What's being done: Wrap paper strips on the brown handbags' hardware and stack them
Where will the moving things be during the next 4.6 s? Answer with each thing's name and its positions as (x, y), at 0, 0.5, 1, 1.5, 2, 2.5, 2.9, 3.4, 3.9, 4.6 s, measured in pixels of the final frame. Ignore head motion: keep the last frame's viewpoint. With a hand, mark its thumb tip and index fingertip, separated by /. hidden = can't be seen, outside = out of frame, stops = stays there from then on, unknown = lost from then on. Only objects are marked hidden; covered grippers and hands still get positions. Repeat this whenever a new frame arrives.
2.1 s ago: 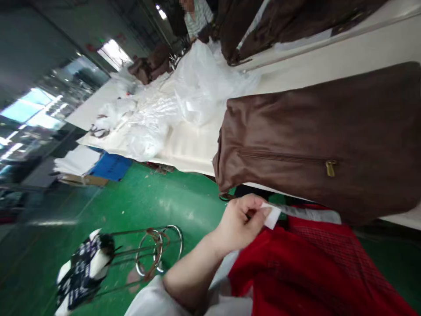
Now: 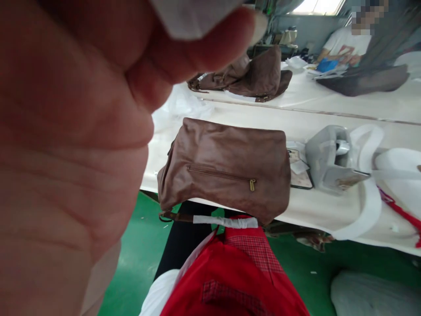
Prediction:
short white paper wrapper: hidden hidden (215, 201) (238, 192) (230, 197) (231, 191) (234, 194) (233, 191) stops

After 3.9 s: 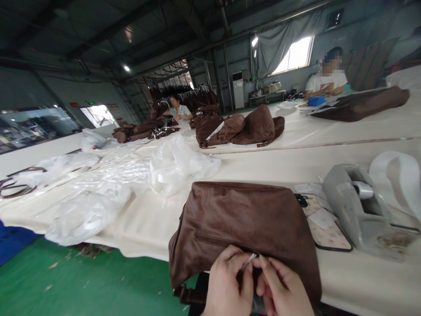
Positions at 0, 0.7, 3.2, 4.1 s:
short white paper wrapper: (249, 261) (250, 258) (249, 261) (254, 270)
left hand: (249, 265)/(260, 267) (245, 259)/(253, 265) (246, 267)/(250, 255) (256, 268)/(258, 273)

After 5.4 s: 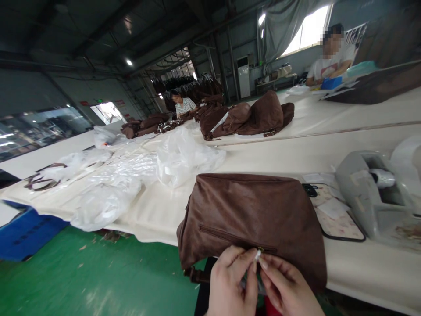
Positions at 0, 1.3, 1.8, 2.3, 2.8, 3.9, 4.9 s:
brown leather handbag: (251, 224) (250, 218) (248, 218) (248, 219) (248, 218) (245, 218) (239, 222)
short white paper wrapper: (258, 255) hidden (268, 238) hidden hidden hidden (258, 235)
left hand: (251, 265)/(259, 253) (262, 243)/(261, 243) (267, 242)/(264, 237) (263, 233)/(264, 230) (264, 231)/(265, 220) (239, 259)/(236, 201) (255, 243)/(253, 202)
right hand: (261, 259)/(261, 278) (277, 259)/(270, 258) (277, 242)/(274, 240) (285, 239)/(279, 235) (283, 238)/(277, 235) (270, 243)/(259, 245) (310, 252)/(312, 246)

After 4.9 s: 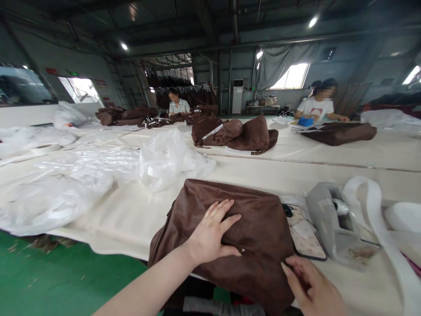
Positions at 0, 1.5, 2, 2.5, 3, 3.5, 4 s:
brown leather handbag: (224, 237) (229, 212) (229, 212) (229, 212) (229, 212) (203, 248) (205, 237)
long white paper sleeve: hidden hidden (135, 161) outside outside outside outside
left hand: (238, 260)/(241, 217) (169, 197)/(169, 187) (140, 163)/(143, 165) outside outside outside outside

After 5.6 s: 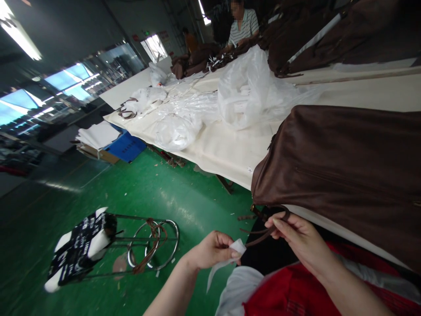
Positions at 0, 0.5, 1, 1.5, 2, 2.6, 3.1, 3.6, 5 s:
brown leather handbag: (345, 171) (344, 171) (347, 172) (350, 173) (352, 173) (362, 175) (359, 175) (358, 175) (362, 174)
long white paper sleeve: (227, 258) (225, 254) (233, 256) (242, 234) (237, 249) (254, 216) (260, 213) stops
left hand: (241, 257)/(242, 263) (239, 253)/(240, 255) (250, 262)/(245, 262) (249, 232)/(246, 241) (251, 227)/(243, 242) (256, 213)/(252, 227) (261, 213)/(261, 224) (258, 208)/(262, 219) (254, 226)/(260, 211)
right hand: (274, 220)/(269, 222) (273, 218)/(270, 221) (269, 222)/(265, 223) (268, 220)/(262, 217) (262, 215)/(261, 224) (264, 206)/(267, 214) (265, 205)/(267, 216) (265, 206)/(264, 216) (262, 209)/(263, 219)

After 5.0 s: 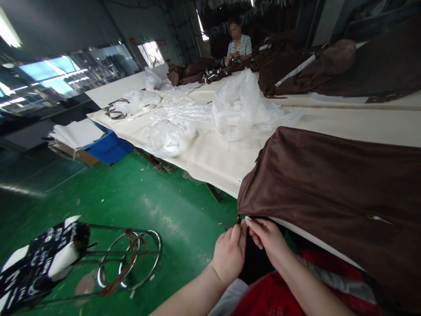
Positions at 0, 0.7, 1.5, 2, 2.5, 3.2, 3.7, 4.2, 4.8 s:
brown leather handbag: (332, 189) (341, 196) (326, 194) (318, 194) (329, 186) (317, 183) (321, 186) (329, 193) (335, 196)
long white paper sleeve: (247, 221) (246, 224) (246, 221) (247, 219) (229, 251) (244, 225) (230, 256) (235, 257) (210, 243)
piece of clear tape: hidden hidden hidden hidden (291, 253) (245, 225) (246, 229) (249, 232) hidden
left hand: (241, 237)/(247, 222) (246, 228)/(249, 236) unknown

